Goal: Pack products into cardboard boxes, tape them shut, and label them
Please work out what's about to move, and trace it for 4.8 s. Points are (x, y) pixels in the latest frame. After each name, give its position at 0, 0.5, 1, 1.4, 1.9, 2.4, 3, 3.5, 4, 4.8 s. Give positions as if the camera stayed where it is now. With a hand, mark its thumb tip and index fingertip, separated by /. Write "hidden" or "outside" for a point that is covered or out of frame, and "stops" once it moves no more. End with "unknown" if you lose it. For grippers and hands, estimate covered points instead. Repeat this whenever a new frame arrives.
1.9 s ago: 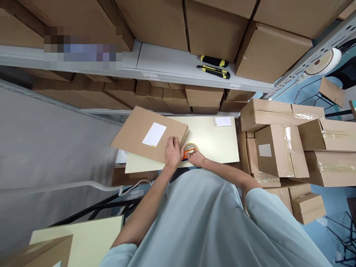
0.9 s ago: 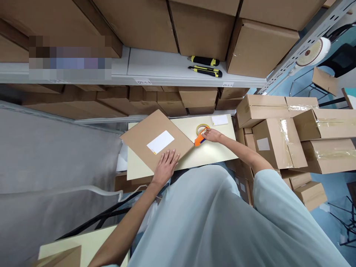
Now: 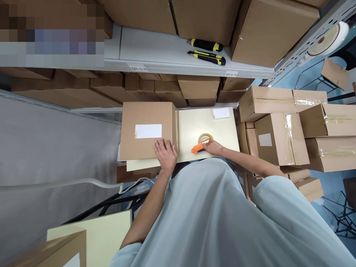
orange and blue tape dispenser: (202, 145) (198, 136) (199, 128) (183, 98) (152, 39) (163, 43) stops
left hand: (173, 146)/(168, 139) (183, 146)/(172, 140) (183, 146)/(173, 140) (180, 120)/(178, 105) (168, 81)/(160, 57) (173, 152)/(168, 143) (176, 151)/(173, 143) (176, 150)/(174, 143) (178, 150)/(174, 142) (180, 151)/(175, 142)
right hand: (207, 147)/(205, 146) (198, 141)/(200, 138) (195, 135)/(199, 133) (183, 109)/(187, 101) (156, 46)/(156, 43) (175, 85)/(172, 75) (182, 135)/(183, 134) (180, 134)/(182, 135) (181, 137)/(182, 136) (180, 135)/(180, 134)

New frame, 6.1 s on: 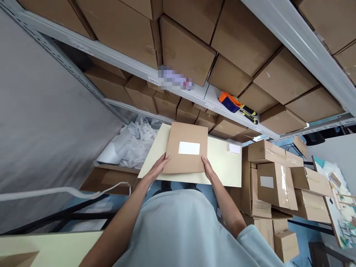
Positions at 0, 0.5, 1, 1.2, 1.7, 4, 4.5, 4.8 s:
brown cardboard box with white labels: (186, 148) (192, 158) (188, 158) (193, 156) (196, 154) (199, 156) (196, 158) (195, 158)
left hand: (171, 156)/(172, 152) (188, 179)/(184, 180) (179, 140)/(174, 138) (176, 150)/(176, 143) (186, 148)/(174, 140) (175, 155)/(174, 151) unknown
right hand: (203, 156)/(200, 154) (206, 166)/(211, 153) (194, 178)/(199, 161) (203, 174)/(221, 160) (211, 152)/(224, 151) (222, 162)/(216, 162) (220, 165)/(214, 165) (216, 174)/(215, 170)

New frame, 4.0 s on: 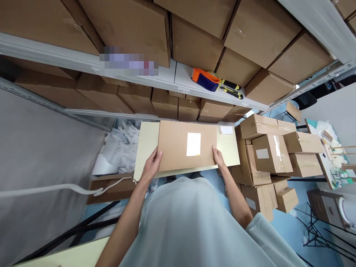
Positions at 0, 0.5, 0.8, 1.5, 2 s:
brown cardboard box with white labels: (187, 145) (186, 148) (184, 148) (210, 173) (248, 224)
right hand: (213, 146)/(209, 147) (213, 149)/(208, 150) (209, 159)/(209, 155) (237, 188)/(238, 176) (267, 258)/(263, 245)

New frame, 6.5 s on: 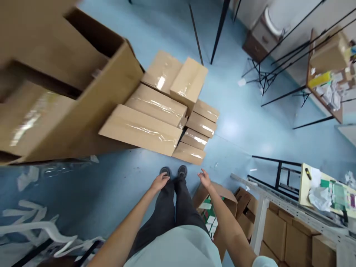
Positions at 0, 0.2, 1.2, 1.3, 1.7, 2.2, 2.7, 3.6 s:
left hand: (173, 175)/(170, 172) (162, 176)/(161, 172) unknown

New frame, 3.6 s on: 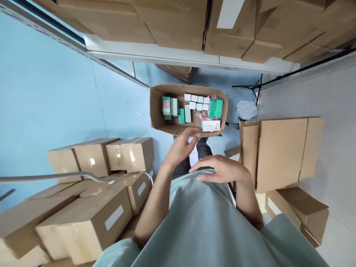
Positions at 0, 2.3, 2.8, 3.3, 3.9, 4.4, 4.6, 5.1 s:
slim green and pink product box: (187, 113) (185, 120) (177, 123) (162, 141) (212, 212) outside outside outside
right hand: (197, 179)/(190, 175) (181, 115)/(181, 112) (173, 121)/(173, 115) (166, 146)/(169, 134) (218, 233)/(228, 227) outside outside outside

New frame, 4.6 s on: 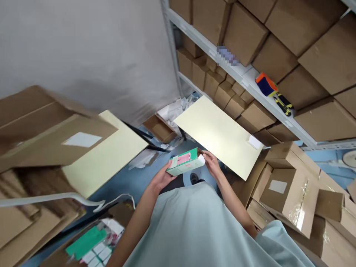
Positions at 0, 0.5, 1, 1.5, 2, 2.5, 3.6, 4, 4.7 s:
slim green and pink product box: (186, 162) (194, 135) (200, 128) (204, 125) (213, 126) (216, 122) (204, 121) (207, 122) (215, 126)
left hand: (172, 162)/(175, 160) (185, 132)/(187, 132) (193, 124)/(195, 126) (196, 121)/(199, 124) (204, 121)/(203, 119) (210, 117)/(209, 112) (198, 116)/(202, 110) (200, 117)/(202, 112) (208, 126)/(208, 122)
right hand: (202, 153)/(201, 152) (206, 134)/(208, 134) (215, 129)/(220, 130) (216, 126)/(216, 123) (228, 131)/(224, 131) (224, 133)/(224, 134) (217, 127)/(212, 129) (220, 128)/(215, 131) (215, 129)/(221, 125)

